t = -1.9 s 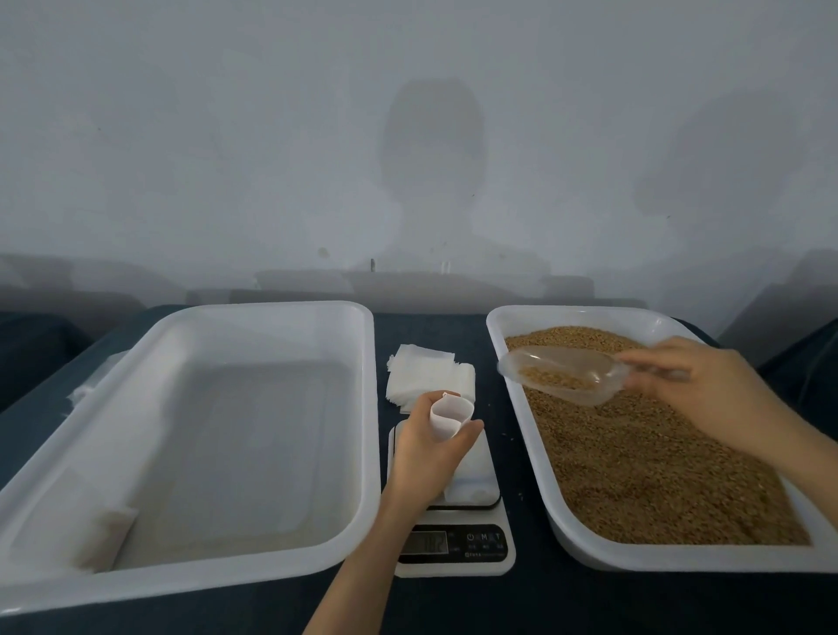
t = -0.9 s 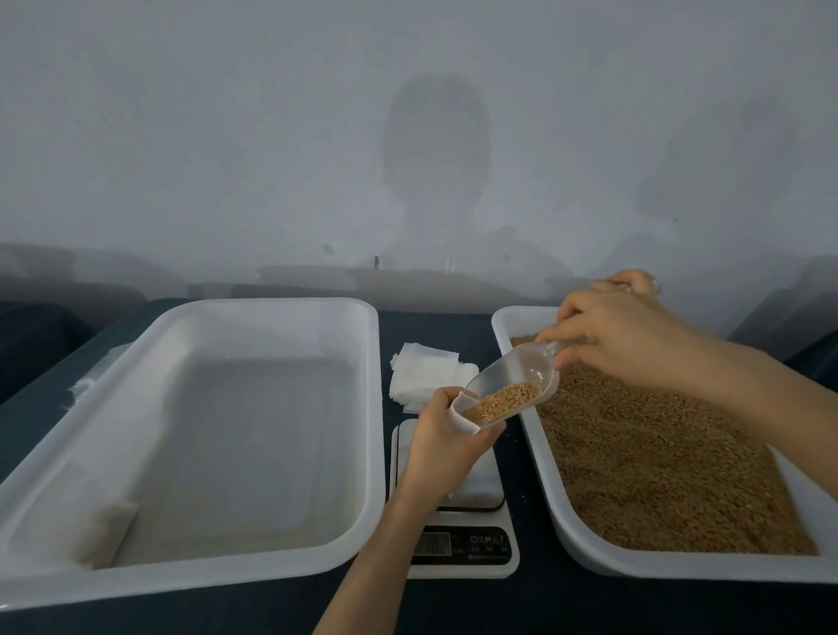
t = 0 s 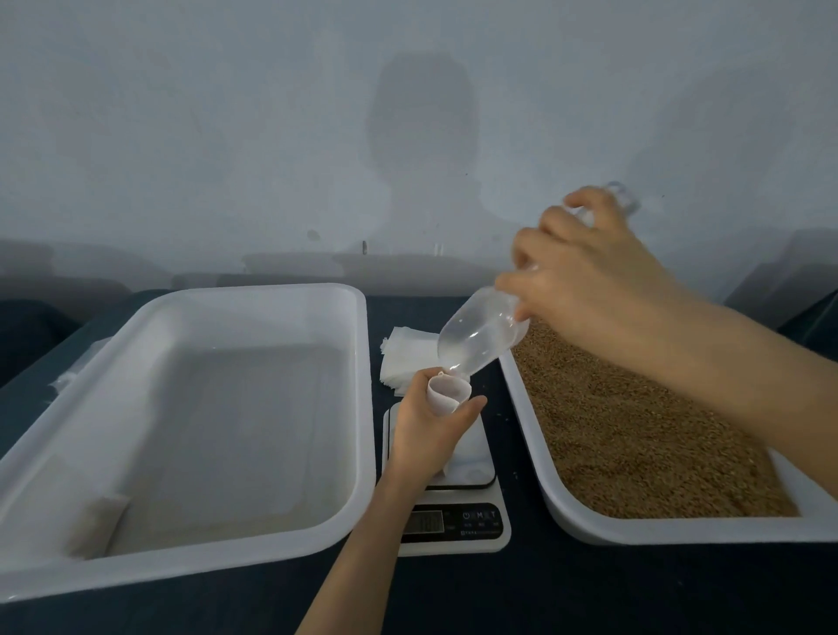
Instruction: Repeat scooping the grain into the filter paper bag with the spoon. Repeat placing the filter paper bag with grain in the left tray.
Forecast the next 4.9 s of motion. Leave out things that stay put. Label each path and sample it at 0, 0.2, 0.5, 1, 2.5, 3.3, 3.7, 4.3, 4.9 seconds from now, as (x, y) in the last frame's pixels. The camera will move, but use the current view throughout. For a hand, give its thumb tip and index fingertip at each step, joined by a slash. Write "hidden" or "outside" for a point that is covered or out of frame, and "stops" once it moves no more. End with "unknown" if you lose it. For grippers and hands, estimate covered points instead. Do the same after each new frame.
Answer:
clear plastic scoop: (498, 318) (566, 281) (594, 374) (589, 397) (601, 405) stops
white filter paper bag: (446, 398) (446, 398) (444, 397) (440, 398) (454, 387) (440, 418) stops
left hand: (482, 395)/(455, 376) (478, 394)/(451, 372) (478, 392)/(450, 371) (472, 395)/(445, 368) (448, 386)/(441, 394) (420, 405)/(406, 421) (417, 392)/(415, 393) stops
right hand: (527, 310)/(519, 290) (587, 280)/(593, 255) (607, 374)/(609, 373) (596, 390)/(600, 388) (460, 365)/(468, 364) (447, 405)/(449, 396) (457, 397)/(453, 393) stops

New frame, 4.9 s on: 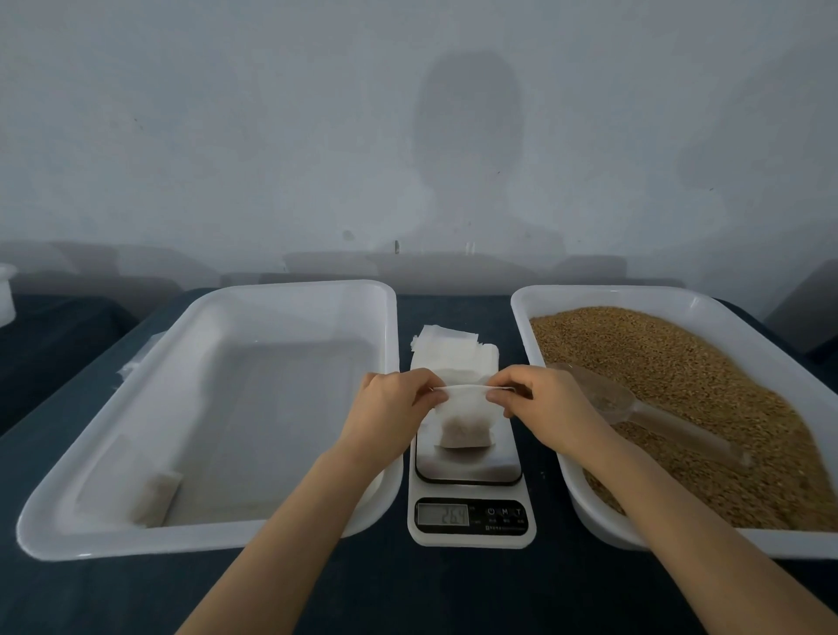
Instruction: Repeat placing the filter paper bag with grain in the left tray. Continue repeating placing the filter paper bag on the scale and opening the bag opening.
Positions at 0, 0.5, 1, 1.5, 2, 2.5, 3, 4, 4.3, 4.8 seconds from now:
white filter paper bag: (465, 416) (472, 418) (256, 388) (161, 487) (158, 489) stops
white filter paper bag: (445, 348) (445, 348) (445, 348) (445, 348) (445, 348) (458, 356) (471, 339) (467, 386) (466, 389) (471, 364)
left hand: (441, 386)/(439, 386) (481, 402)/(468, 396) (228, 369)/(228, 373) (128, 484)/(141, 459) (398, 344)/(402, 351) (429, 346)/(431, 346) (458, 337)/(471, 327) (473, 389)/(472, 395) (481, 401)/(477, 406) (478, 379)/(470, 387)
right hand: (487, 392)/(482, 390) (483, 397)/(477, 394) (522, 348)/(504, 352) (519, 353)/(500, 353) (557, 332)/(537, 334) (563, 326)/(546, 332) (519, 335)/(511, 327) (468, 386)/(476, 395) (476, 381)/(470, 395) (488, 379)/(475, 385)

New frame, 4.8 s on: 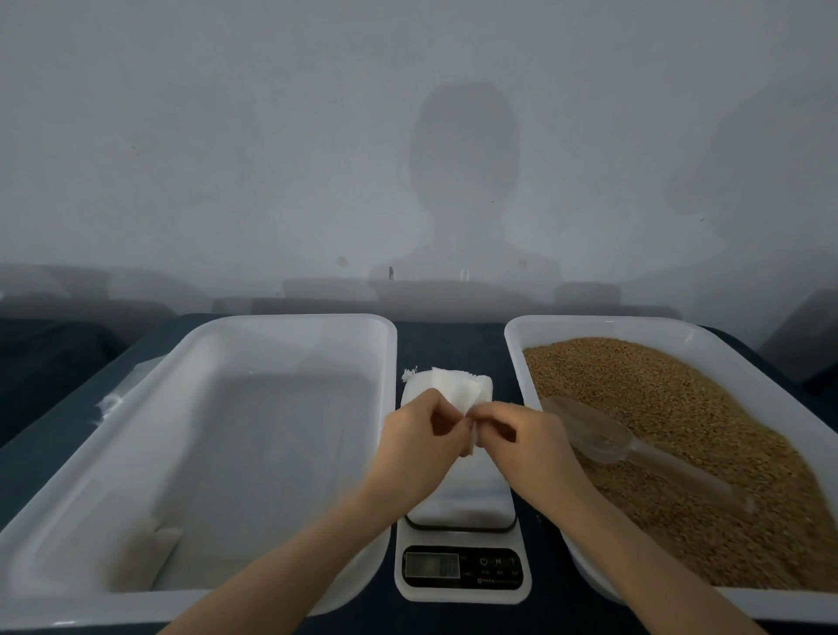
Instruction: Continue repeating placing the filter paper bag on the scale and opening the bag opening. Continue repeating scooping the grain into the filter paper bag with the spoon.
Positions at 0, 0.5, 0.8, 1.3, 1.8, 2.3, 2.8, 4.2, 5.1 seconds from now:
clear plastic scoop: (626, 448) (626, 448) (626, 448) (626, 448) (626, 448) (631, 428) (599, 371) (587, 410) (557, 419)
white filter paper bag: (462, 403) (477, 405) (481, 419) (478, 431) (472, 436) (474, 459) (474, 453) (468, 455) (463, 468)
left hand: (470, 420)/(462, 429) (497, 459)/(489, 412) (499, 471)/(487, 374) (498, 471)/(484, 407) (494, 458)/(477, 409) (497, 476)/(483, 425) (495, 472)/(484, 408) (492, 464)/(480, 407) (500, 477)/(489, 414)
right hand: (480, 420)/(467, 426) (491, 417)/(473, 419) (473, 426)/(470, 436) (470, 422)/(470, 433) (529, 409)/(516, 402) (635, 436)/(639, 433) (607, 371)/(616, 372) (615, 413)/(593, 383) (580, 407)/(559, 376)

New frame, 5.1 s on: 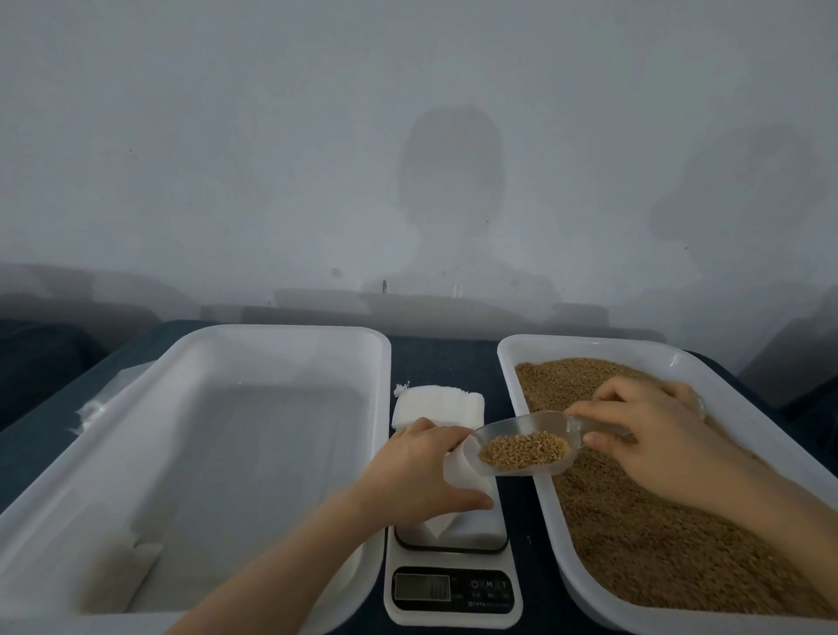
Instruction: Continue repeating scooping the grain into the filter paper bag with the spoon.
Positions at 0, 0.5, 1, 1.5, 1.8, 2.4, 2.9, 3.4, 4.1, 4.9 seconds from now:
clear plastic scoop: (553, 440) (547, 431) (506, 412) (592, 382) (691, 476) (667, 523) (670, 511) (639, 457) (552, 409) (517, 412)
left hand: (493, 497)/(482, 432) (505, 485)/(491, 433) (495, 481)/(476, 426) (482, 471)/(470, 430) stops
right hand: (574, 428)/(554, 396) (556, 410)/(531, 384) (528, 377)/(517, 383) (652, 395)/(631, 369) (755, 509)/(696, 457) (707, 548)/(664, 503) (713, 527)/(684, 494) (680, 482)/(650, 449) (580, 412)/(560, 384) (540, 395)/(513, 378)

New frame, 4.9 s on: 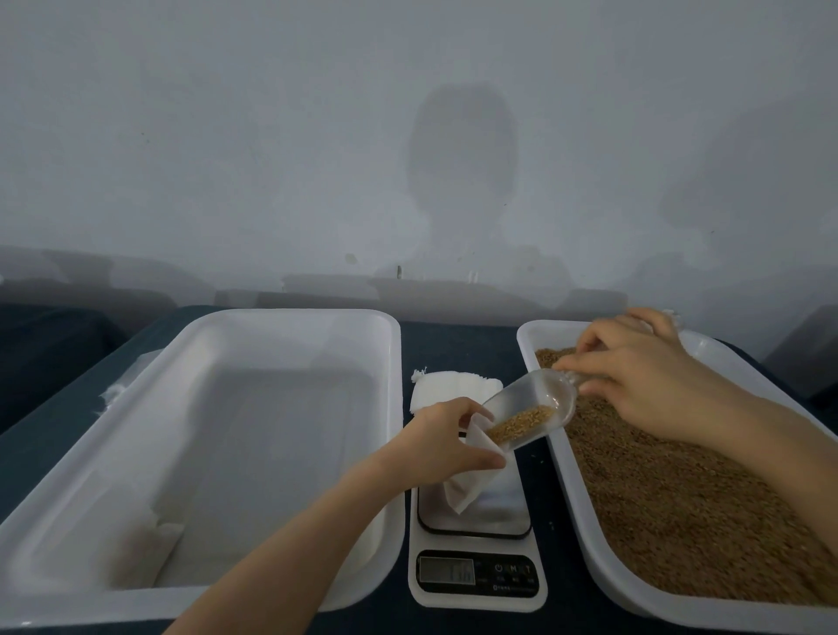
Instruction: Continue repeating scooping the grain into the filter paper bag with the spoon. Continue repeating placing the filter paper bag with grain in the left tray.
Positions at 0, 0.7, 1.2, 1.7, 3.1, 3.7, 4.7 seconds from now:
clear plastic scoop: (547, 398) (531, 398) (538, 394) (658, 384) (658, 455) stops
white filter paper bag: (474, 465) (474, 465) (473, 464) (473, 465) (474, 437) (476, 452) (477, 453)
left hand: (505, 459)/(493, 415) (505, 458)/(491, 414) (506, 457)/(491, 413) (506, 457)/(493, 414) (444, 409)/(456, 394) (451, 430)/(460, 407) (450, 434)/(459, 411)
right hand: (568, 381)/(540, 363) (601, 374)/(546, 359) (617, 376)/(557, 358) (679, 397)/(673, 381) (500, 420)/(483, 404) (513, 437)/(489, 407) (517, 436)/(496, 407)

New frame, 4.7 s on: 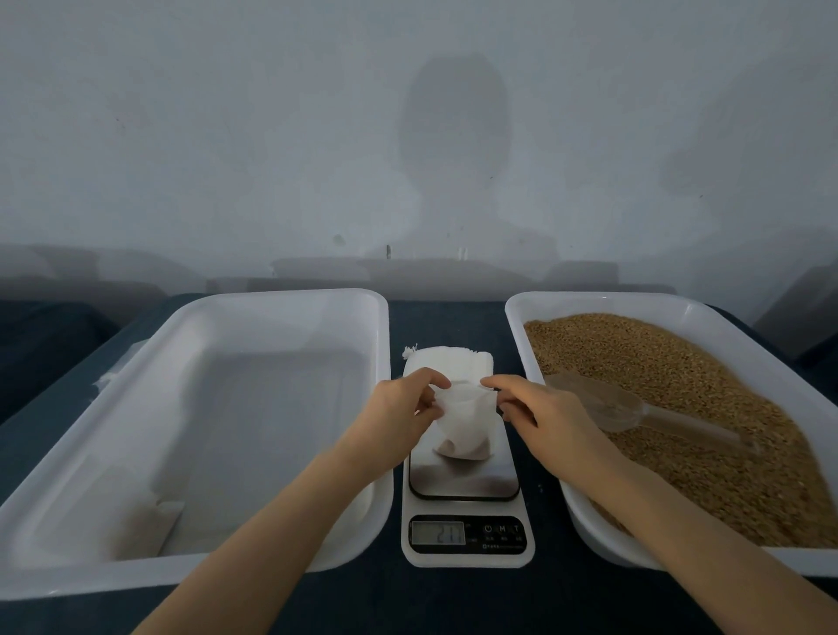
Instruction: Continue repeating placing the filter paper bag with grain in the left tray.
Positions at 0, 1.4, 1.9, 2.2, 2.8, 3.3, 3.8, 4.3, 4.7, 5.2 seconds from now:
clear plastic scoop: (638, 414) (618, 370) (622, 369) (637, 361) (553, 355) (537, 353) (516, 344) (638, 401) (649, 407) (649, 407)
left hand: (437, 404)/(446, 383) (440, 407)/(440, 413) (443, 405)/(443, 410) (442, 402)/(446, 409) (448, 399)/(457, 403) (450, 399)/(459, 401) (450, 401)/(458, 401) (448, 402)/(456, 401) (450, 402)/(454, 377) (445, 397)/(448, 401)
right hand: (502, 402)/(481, 376) (622, 383)/(628, 372) (630, 380)/(628, 374) (655, 376)/(644, 360) (580, 341)/(559, 324) (559, 332)/(538, 313) (583, 313)/(553, 299) (656, 412)/(666, 417) (475, 412)/(472, 376) (480, 397)/(481, 394)

